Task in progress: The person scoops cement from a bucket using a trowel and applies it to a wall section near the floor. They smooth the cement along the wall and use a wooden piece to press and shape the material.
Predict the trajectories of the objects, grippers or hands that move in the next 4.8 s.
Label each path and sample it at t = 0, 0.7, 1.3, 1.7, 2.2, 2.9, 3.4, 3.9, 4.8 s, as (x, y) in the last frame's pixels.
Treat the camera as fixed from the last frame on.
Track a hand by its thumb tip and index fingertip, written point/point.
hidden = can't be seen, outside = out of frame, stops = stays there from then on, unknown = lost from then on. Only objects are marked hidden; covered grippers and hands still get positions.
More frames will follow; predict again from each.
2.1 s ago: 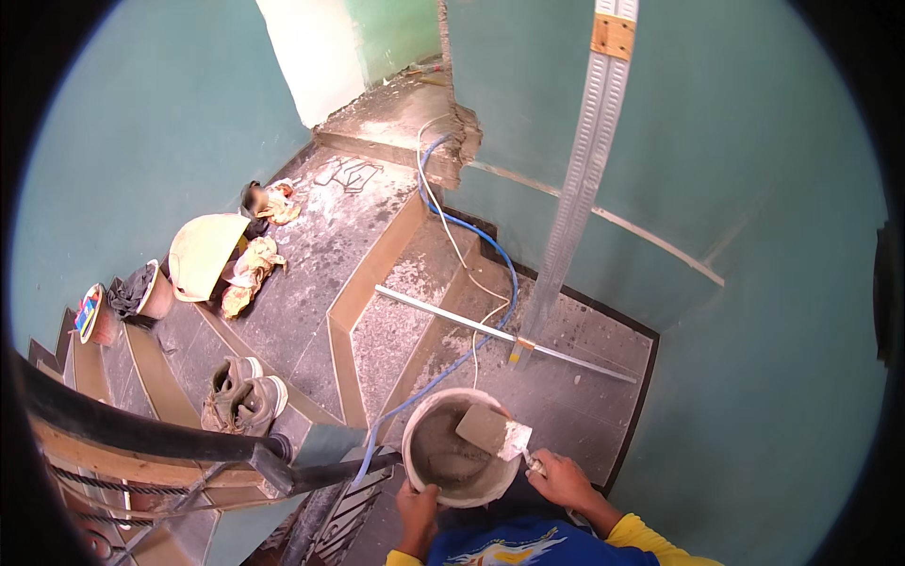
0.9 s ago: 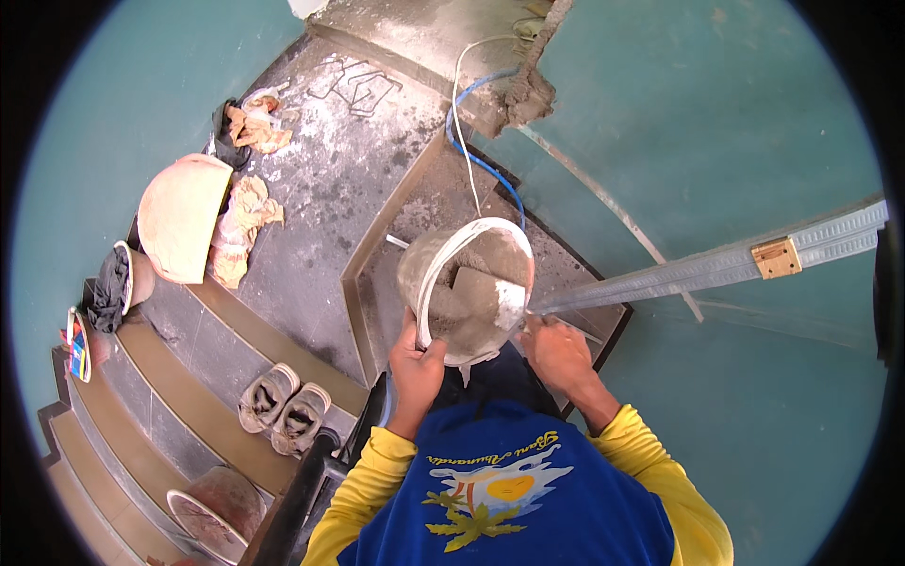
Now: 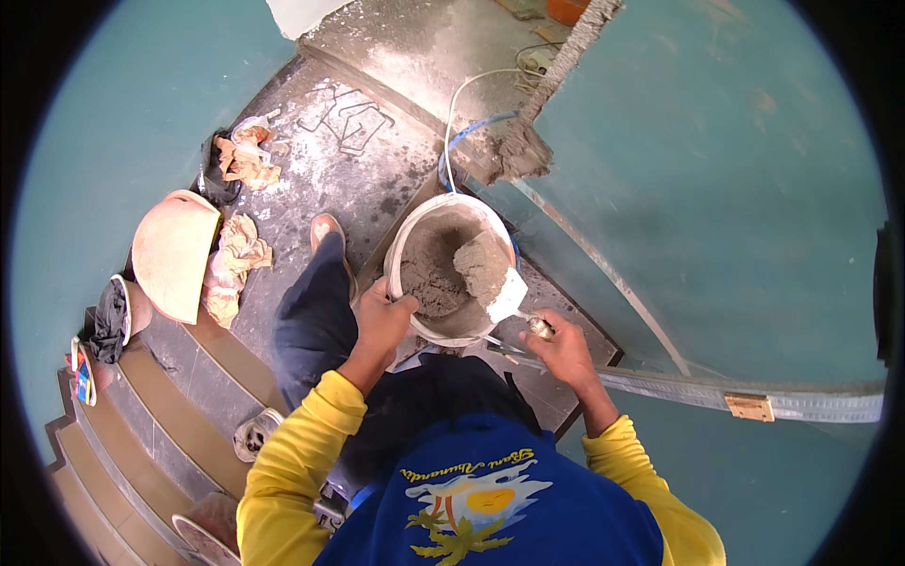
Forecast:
pale plastic cement bucket: (450, 269) (408, 193) (330, 150) (314, 160) (351, 166) (417, 192) (437, 209) (420, 224) (394, 231)
steel trowel with wooden handle: (505, 293) (525, 257) (465, 262) (548, 204) (539, 210) (491, 218) (439, 243) (471, 250) (465, 279)
left hand: (414, 303)/(418, 285) (391, 224)/(387, 211) (311, 188)/(302, 185) (295, 199)/(292, 198) (327, 202)/(323, 197) (384, 224)/(387, 209) (405, 241)/(411, 223) (395, 250)/(394, 238) (371, 260)/(369, 249)
right hand: (521, 337)/(531, 321) (536, 290)/(551, 283) (498, 285)/(499, 272) (556, 217)/(559, 225) (537, 241)/(550, 239) (508, 252)/(522, 250) (456, 259)/(465, 267) (486, 276)/(494, 275) (506, 297)/(506, 291)

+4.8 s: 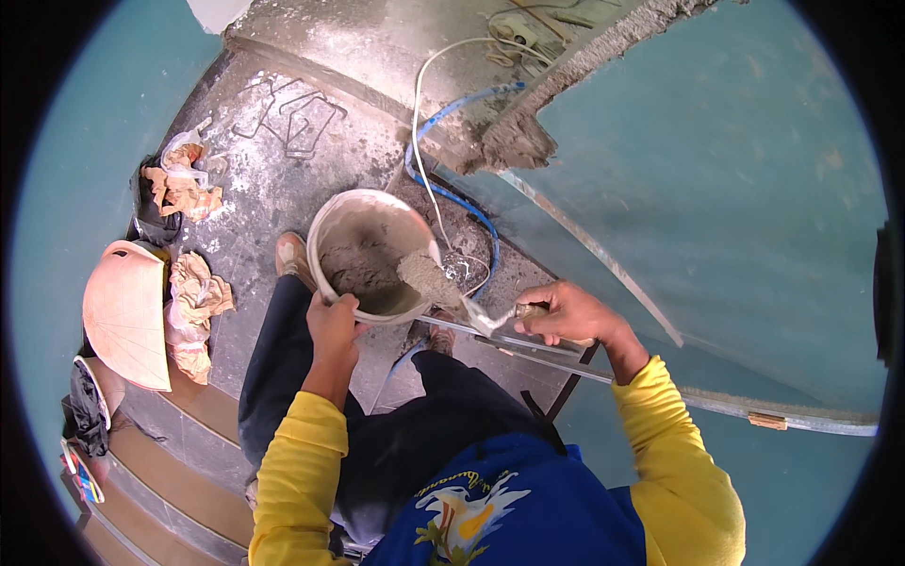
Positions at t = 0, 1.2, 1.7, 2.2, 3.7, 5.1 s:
pale plastic cement bucket: (373, 256) (421, 251) (462, 254) (444, 251) (389, 216) (330, 226)
steel trowel with wooden handle: (471, 308) (588, 235) (460, 267) (478, 270) (613, 213) (538, 227)
left hand: (353, 299)/(346, 282) (395, 293)/(388, 275) (417, 303)/(421, 271) (408, 290)/(405, 268) (372, 264)/(366, 249) (325, 273)/(312, 256)
right hand: (523, 327)/(519, 316) (572, 271)/(580, 269) (485, 296)/(492, 294) (502, 297)/(508, 287) (599, 245)/(611, 245) (565, 240)/(561, 249)

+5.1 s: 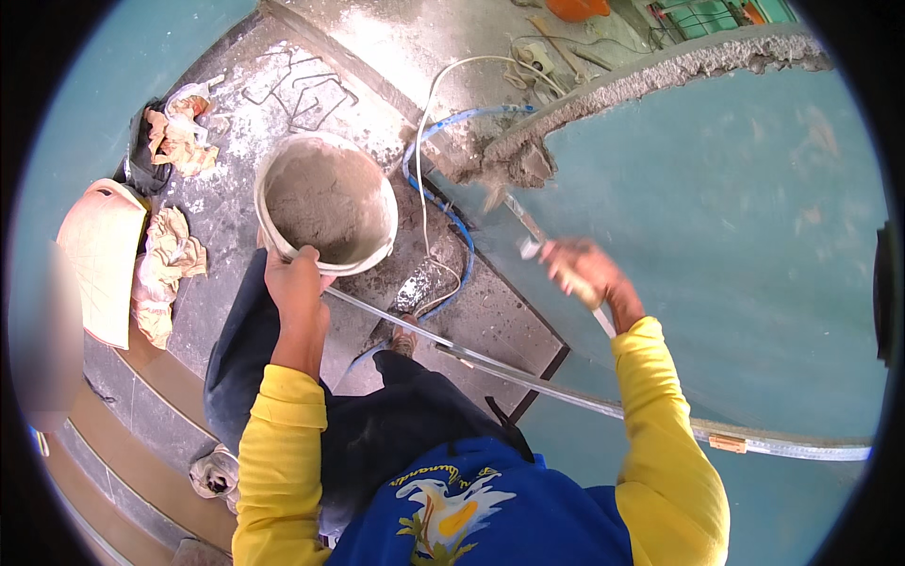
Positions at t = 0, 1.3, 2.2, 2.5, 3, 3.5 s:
pale plastic cement bucket: (327, 204) (367, 212) (370, 221) (313, 130) (261, 106) (360, 26)
steel trowel with wooden handle: (526, 241) (542, 214) (530, 264) (477, 268) (480, 312) (422, 307)
left hand: (314, 250)/(302, 231) (347, 267)/(331, 242) (331, 280)/(320, 259) (267, 191)/(261, 175) (229, 146)/(225, 141) (312, 32)/(308, 33)
right hand: (550, 256)/(545, 264) (530, 243)/(537, 249) (516, 278)/(515, 288) (470, 289)/(480, 289) (476, 346)/(490, 351) (416, 313)/(419, 320)

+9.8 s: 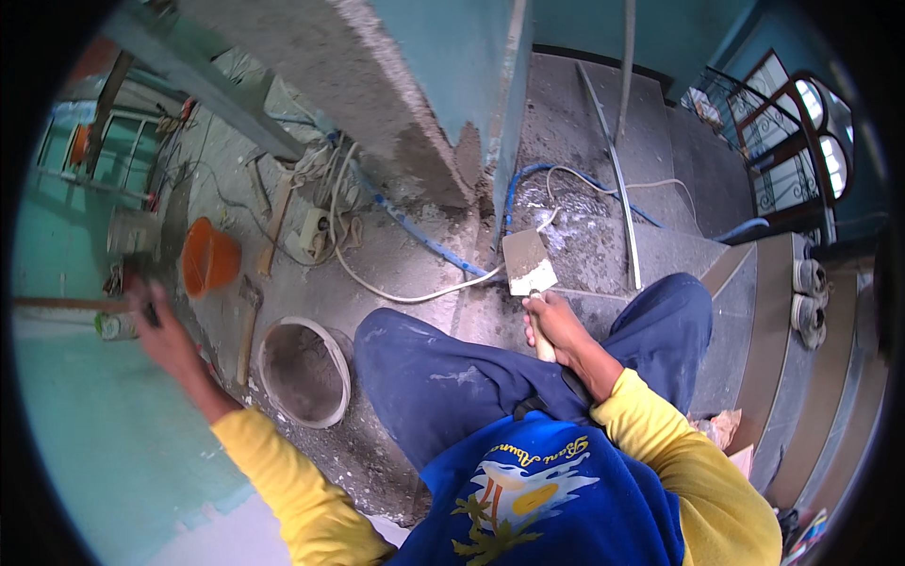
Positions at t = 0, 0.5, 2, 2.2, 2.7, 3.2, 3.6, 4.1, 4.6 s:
steel trowel with wooden handle: (532, 279) (318, 344) (518, 249) (557, 257) (515, 239) (505, 271) (335, 322) (331, 363) (329, 348)
left hand: (151, 298)/(134, 298) (277, 401)/(268, 393) (387, 303)/(373, 289) (393, 306)/(378, 294) (389, 305)/(379, 297) (268, 349)/(251, 341) (280, 401)/(279, 392) (284, 395)/(276, 381) (274, 396)/(276, 394)
right hand: (518, 303)/(520, 303) (350, 366)/(366, 349) (491, 276)/(491, 279) (515, 283)/(527, 278) (472, 270)/(496, 266) (497, 286)/(496, 294) (378, 357)/(383, 339) (353, 386)/(365, 378) (361, 380)/(377, 383)

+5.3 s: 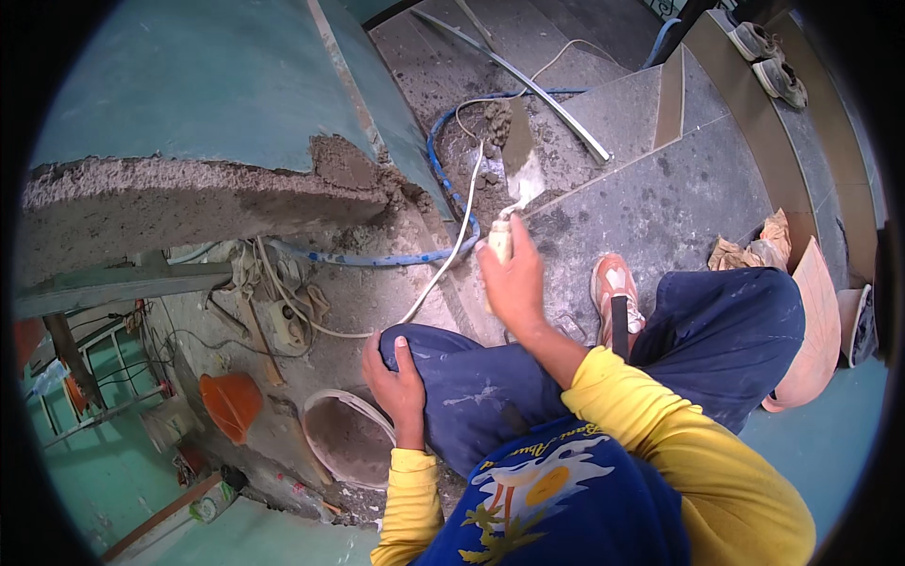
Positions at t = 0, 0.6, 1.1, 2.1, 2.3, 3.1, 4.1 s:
steel trowel with wooden handle: (522, 184) (451, 215) (418, 230) (421, 184) (410, 150) (411, 200) (376, 197)
right hand: (478, 248)/(498, 224) (468, 235)/(469, 238) (441, 236)/(438, 252) (443, 184)/(444, 199) (437, 153)/(437, 174) (436, 210)/(441, 217) (409, 213)/(418, 222)

